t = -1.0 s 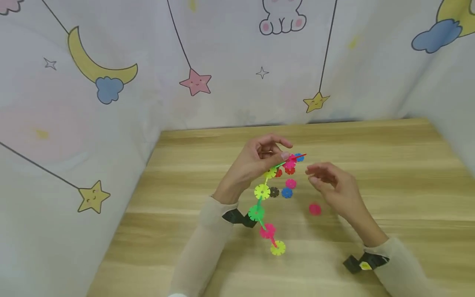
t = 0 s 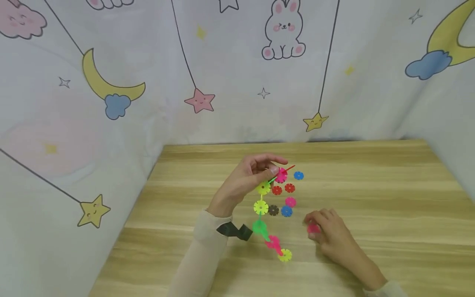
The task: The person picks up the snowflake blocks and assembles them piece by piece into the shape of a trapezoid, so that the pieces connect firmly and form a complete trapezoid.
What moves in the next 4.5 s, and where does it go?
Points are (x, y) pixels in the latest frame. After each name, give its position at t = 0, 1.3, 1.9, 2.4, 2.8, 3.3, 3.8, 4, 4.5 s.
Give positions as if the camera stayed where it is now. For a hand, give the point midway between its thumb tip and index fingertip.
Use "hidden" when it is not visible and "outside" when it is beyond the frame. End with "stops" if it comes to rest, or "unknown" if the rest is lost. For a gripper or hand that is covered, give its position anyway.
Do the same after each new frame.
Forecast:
pink snowflake block: (314, 229) (307, 172) (303, 174) (301, 177) (302, 177) (300, 174) (288, 184) (286, 183) (283, 180)
left hand: (277, 167) (284, 172) (283, 171) (287, 174) (288, 174) (286, 172) (284, 173) (282, 172) (278, 169)
right hand: (301, 226) (303, 168) (297, 171) (296, 173) (295, 174) (294, 173) (292, 175) (288, 187) (285, 196)

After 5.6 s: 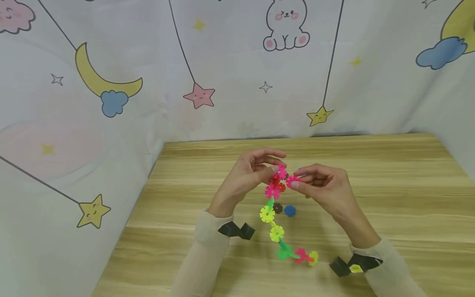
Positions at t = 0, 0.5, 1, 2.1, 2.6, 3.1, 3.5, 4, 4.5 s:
multicolored snowflake block chain: (267, 214) (276, 214) (287, 215) (297, 215) (288, 217) (298, 218) (300, 218) (290, 216) (287, 221)
pink snowflake block: (280, 172) (282, 170) (284, 171) (284, 171) (281, 171) (277, 184) (268, 197) (258, 195) (257, 195)
pink snowflake block: (292, 181) (291, 180) (294, 177) (292, 177) (289, 175) (284, 183) (275, 190) (268, 188) (268, 191)
left hand: (276, 163) (278, 162) (280, 164) (284, 166) (278, 162) (280, 174) (273, 184) (264, 180) (263, 183)
right hand: (289, 180) (288, 180) (288, 179) (288, 180) (283, 181) (284, 188) (275, 193) (301, 170) (307, 163)

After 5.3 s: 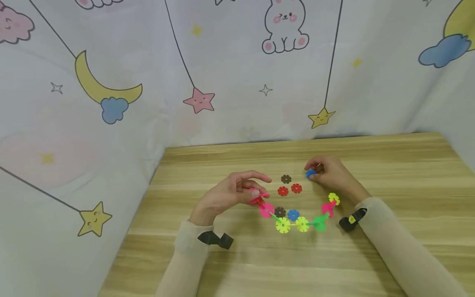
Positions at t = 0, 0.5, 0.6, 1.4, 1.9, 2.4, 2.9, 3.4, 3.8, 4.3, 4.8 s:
multicolored snowflake block chain: (284, 224) (288, 223) (290, 223) (297, 226) (300, 226) (287, 227) (272, 229) (264, 231) (267, 230) (268, 230) (272, 230)
pink snowflake block: (254, 196) (257, 196) (259, 197) (263, 194) (264, 194) (263, 191) hidden hidden hidden hidden hidden
pink snowflake block: (264, 196) (268, 194) (269, 195) (275, 193) (276, 194) hidden hidden hidden hidden hidden hidden
blue snowflake block: (310, 174) (307, 172) (305, 173) (285, 192) (284, 192) (284, 193) (267, 196) (262, 196) (264, 196) stops
red snowflake block: (296, 188) (296, 188) (296, 188) (296, 188) (296, 188) (296, 188) (296, 188) (296, 188) (298, 188) (304, 176) (288, 187)
left hand: (261, 187) (264, 186) (266, 186) (271, 184) (272, 184) (273, 185) (265, 185) (260, 183) (262, 183) (262, 182) (264, 179)
right hand: (302, 174) (300, 169) (299, 170) (280, 189) (279, 189) (284, 188) (290, 174) (293, 182) (292, 185) (299, 176) (284, 186)

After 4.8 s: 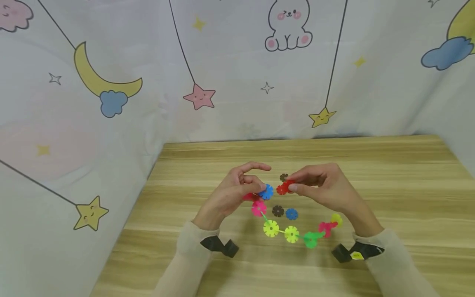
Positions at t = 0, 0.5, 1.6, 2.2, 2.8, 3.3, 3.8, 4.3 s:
multicolored snowflake block chain: (271, 229) (278, 228) (282, 222) (276, 220) (272, 218) (274, 220) stops
red snowflake block: (289, 186) (284, 189) (279, 183) (277, 184) (273, 182) (274, 183) (277, 183) (277, 186)
brown snowflake block: (284, 177) (284, 177) (284, 177) (284, 177) (289, 178) (294, 175) (290, 184) (288, 184)
left hand: (264, 177) (268, 177) (271, 176) (269, 175) (265, 174) (268, 179) (271, 181) (272, 184)
right hand: (284, 184) (280, 189) (273, 187) (281, 167) (281, 178) (289, 172) (287, 180) (284, 181)

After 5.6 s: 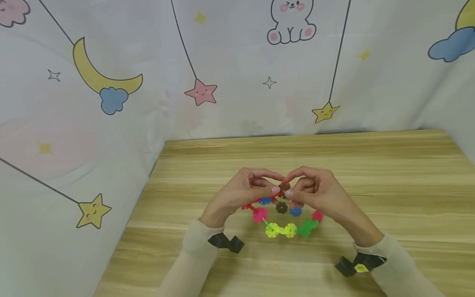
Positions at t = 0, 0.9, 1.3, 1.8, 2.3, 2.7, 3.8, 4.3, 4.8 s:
multicolored snowflake block chain: (272, 230) (261, 236) (263, 235) (266, 240) (269, 238) (271, 241) (282, 254) (262, 250) (250, 246)
pink snowflake block: (246, 205) (237, 204) (238, 204) (241, 207) (242, 206) (244, 208) (246, 226) (232, 218) (222, 213)
pink snowflake block: hidden hidden hidden hidden hidden hidden (255, 222) (241, 215) (231, 211)
blue snowflake block: (265, 200) (257, 200) (257, 200) (261, 203) (262, 201) (264, 202) (264, 217) (251, 212) (241, 208)
red snowflake block: (276, 196) (267, 197) (267, 196) (272, 199) (272, 196) (274, 196) (272, 210) (261, 207) (250, 204)
brown snowflake block: (285, 191) (278, 193) (278, 192) (282, 195) (282, 193) (284, 193) (281, 205) (270, 206) (260, 203)
blue snowflake block: (295, 211) (294, 210) (299, 195) (300, 187) (294, 187) (292, 189) (287, 197) (280, 197) (270, 196)
left hand: (277, 184) (269, 186) (269, 186) (274, 189) (273, 188) (275, 189) (280, 189) (276, 186) (267, 185)
right hand: (281, 188) (285, 205) (292, 192) (295, 184) (291, 188) (289, 190) (287, 194) (284, 190) (276, 203)

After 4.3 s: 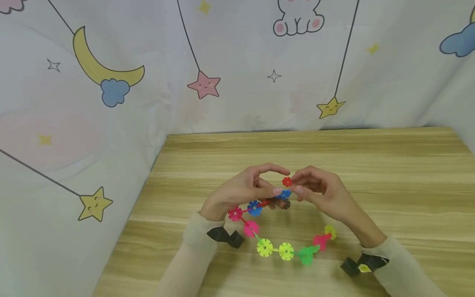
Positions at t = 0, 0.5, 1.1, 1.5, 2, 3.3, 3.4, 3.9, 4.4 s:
multicolored snowflake block chain: (265, 247) (253, 243) (255, 245) (260, 246) (264, 245) (271, 247) (271, 247) (268, 243) (256, 239)
pink snowflake block: (235, 214) (225, 209) (227, 210) (232, 212) (235, 213) (237, 224) (236, 223) (236, 222) (227, 216)
pink snowflake block: (244, 211) (234, 207) (236, 208) (241, 209) (244, 211) (247, 220) (246, 219) (245, 218) (234, 212)
blue snowflake block: (255, 208) (244, 204) (246, 205) (251, 207) (254, 208) (256, 215) (255, 214) (253, 214) (243, 208)
red snowflake block: (264, 204) (254, 200) (255, 201) (260, 204) (264, 204) (265, 210) (265, 209) (262, 210) (252, 204)
brown snowflake block: (274, 202) (263, 199) (265, 200) (269, 203) (272, 204) (275, 206) (274, 206) (270, 205) (260, 200)
blue snowflake block: (284, 194) (274, 193) (275, 194) (280, 196) (284, 198) (288, 199) (288, 197) (279, 200) (270, 194)
brown snowflake block: (285, 204) (285, 204) (294, 195) (299, 192) (296, 195) (294, 195) (293, 192) (288, 194) (280, 190)
right hand: (288, 187) (279, 200) (289, 188) (296, 184) (294, 188) (291, 188) (291, 186) (289, 189) (297, 171)

